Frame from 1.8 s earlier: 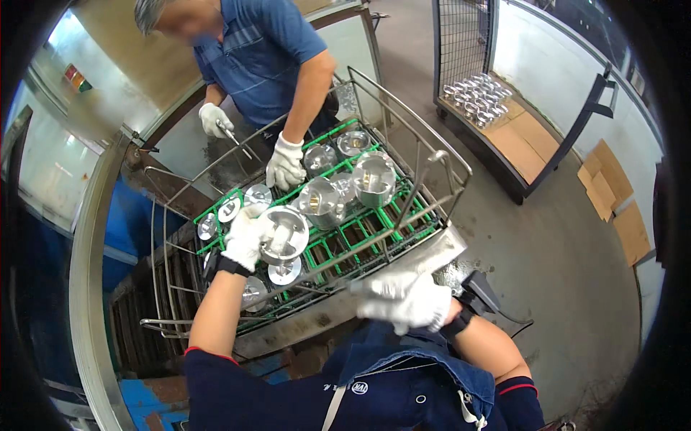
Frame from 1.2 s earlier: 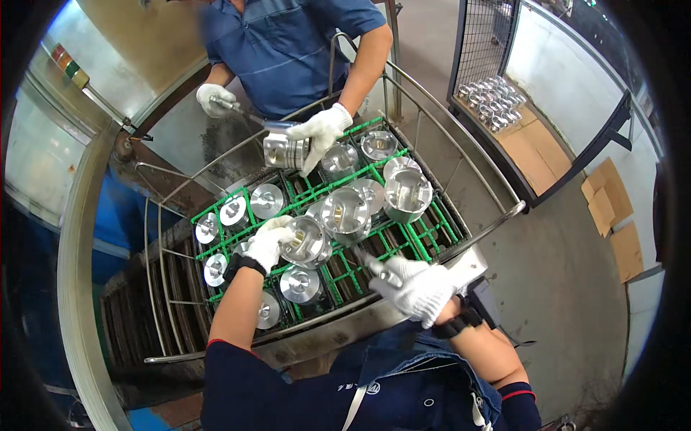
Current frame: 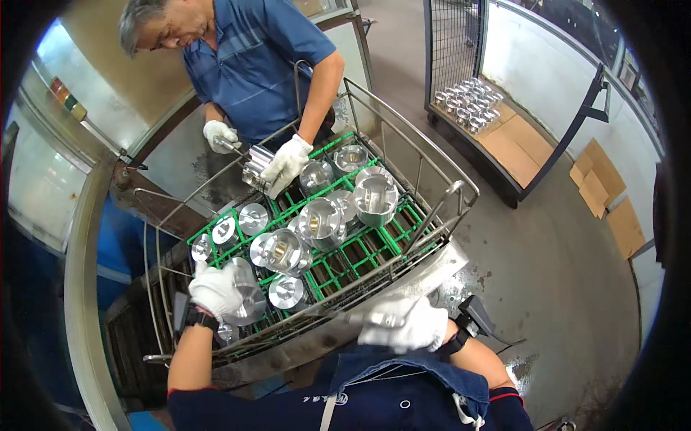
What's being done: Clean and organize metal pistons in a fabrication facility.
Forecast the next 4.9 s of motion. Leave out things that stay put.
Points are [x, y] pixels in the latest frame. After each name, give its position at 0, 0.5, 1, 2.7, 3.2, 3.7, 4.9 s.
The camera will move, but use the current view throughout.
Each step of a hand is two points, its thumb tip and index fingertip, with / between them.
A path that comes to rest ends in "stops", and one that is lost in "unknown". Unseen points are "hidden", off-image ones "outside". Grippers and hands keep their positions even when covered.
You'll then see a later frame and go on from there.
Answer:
air blow gun: [378, 319] [458, 363] [471, 376] [368, 286] [188, 364] outside hidden
silver metal piston: [242, 291] [326, 293] [359, 339] [244, 285] stops
left hand: [236, 290]/[232, 275] [297, 312]/[296, 263] [323, 352]/[306, 287] [240, 299]/[227, 291] [244, 358]/[246, 336] [191, 414]/[177, 412] [216, 321]/[211, 321]
right hand: [367, 336]/[363, 318] [448, 381]/[442, 364] [466, 392]/[461, 381] [366, 301]/[357, 280] [193, 378]/[183, 352] [322, 319]/[318, 291] [332, 307]/[339, 288]

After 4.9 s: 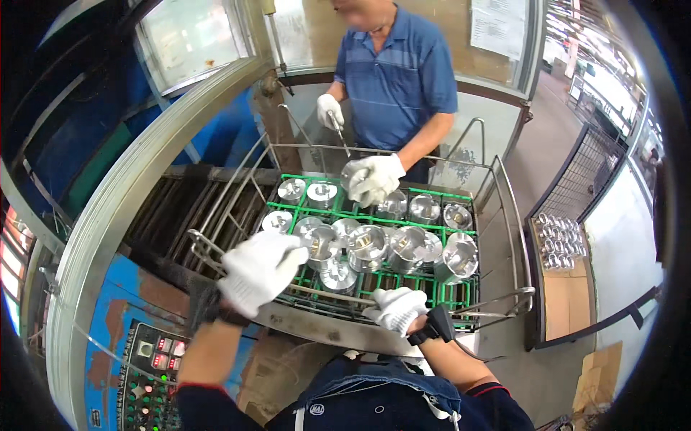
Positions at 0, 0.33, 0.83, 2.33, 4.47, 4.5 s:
silver metal piston: [367, 248] [367, 248] [368, 253] [365, 258] [564, 282] [564, 281]
silver metal piston: [321, 247] [321, 247] [340, 255] [323, 244] [550, 263] [550, 260]
silver metal piston: [407, 248] [407, 248] [407, 248] [421, 258] [557, 311] [558, 309]
silver metal piston: [458, 258] [458, 258] [458, 258] [464, 246] [581, 305] [582, 303]
left hand: [294, 253]/[287, 249] [363, 240]/[345, 229] [366, 255]/[354, 231] [362, 252]/[348, 243] [559, 280]/[550, 276] [559, 278]/[550, 274]
right hand: [370, 312]/[384, 303] [398, 324]/[405, 301] [381, 272]/[388, 247] [438, 241]/[439, 251] [569, 306]/[569, 304] [570, 304]/[570, 302]

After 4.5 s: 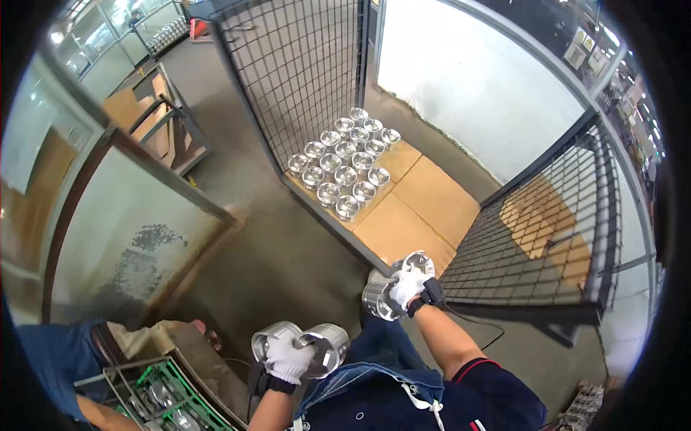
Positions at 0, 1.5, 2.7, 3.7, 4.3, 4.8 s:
silver metal piston: [323, 349] [381, 216] hidden hidden hidden hidden
silver metal piston: [382, 298] [383, 239] hidden hidden hidden hidden
silver metal piston: [416, 268] [402, 224] hidden hidden hidden hidden
left hand: [313, 347]/[299, 344] [376, 233]/[380, 228] outside outside outside outside
right hand: [393, 290]/[393, 283] [386, 242]/[388, 234] [176, 341]/[148, 327] outside [178, 429]/[176, 428] outside/[172, 430]

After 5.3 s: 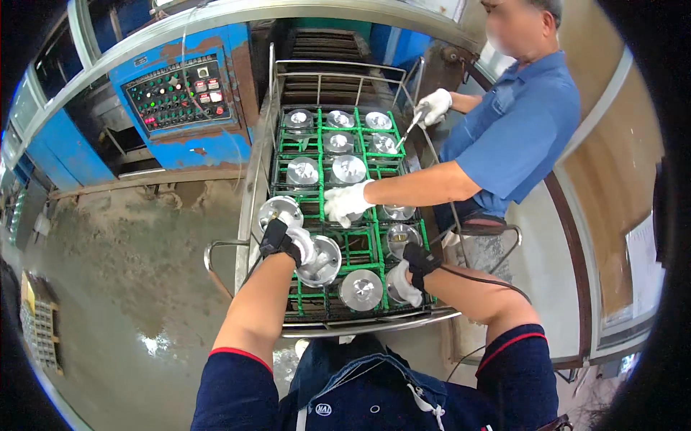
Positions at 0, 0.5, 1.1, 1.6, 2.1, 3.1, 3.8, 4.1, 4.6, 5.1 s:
silver metal piston: [280, 217] [267, 220] [267, 221] [264, 221] [265, 223] [265, 223] [270, 228] [285, 245] [472, 331] [455, 333]
silver metal piston: [317, 260] [290, 252] [300, 252] [293, 249] [298, 245] [300, 250] [391, 299] hidden outside [536, 415]
silver metal piston: [402, 283] [399, 281] [367, 258] [372, 266] [372, 266] [368, 266] [506, 335] [519, 358] [421, 408] [392, 424]
silver metal piston: [402, 239] [402, 239] [402, 239] [393, 239] [394, 248] [390, 227] [538, 256] [560, 305] [470, 417] outside
left hand: [301, 248]/[293, 246] [303, 256]/[291, 248] [311, 259]/[291, 248] [307, 259]/[289, 246] [300, 262]/[285, 249] [302, 254]/[289, 252] [289, 258]/[279, 249] [303, 267]/[302, 247] [402, 355]/[413, 325] [424, 339]/[433, 335]
right hand: [404, 296]/[407, 289] [405, 291]/[407, 286] [355, 280]/[365, 266] [387, 251]/[399, 242] [379, 263]/[383, 264] [372, 265]/[380, 248] [525, 304]/[533, 278] [538, 336]/[553, 326] [442, 418]/[451, 408] outside

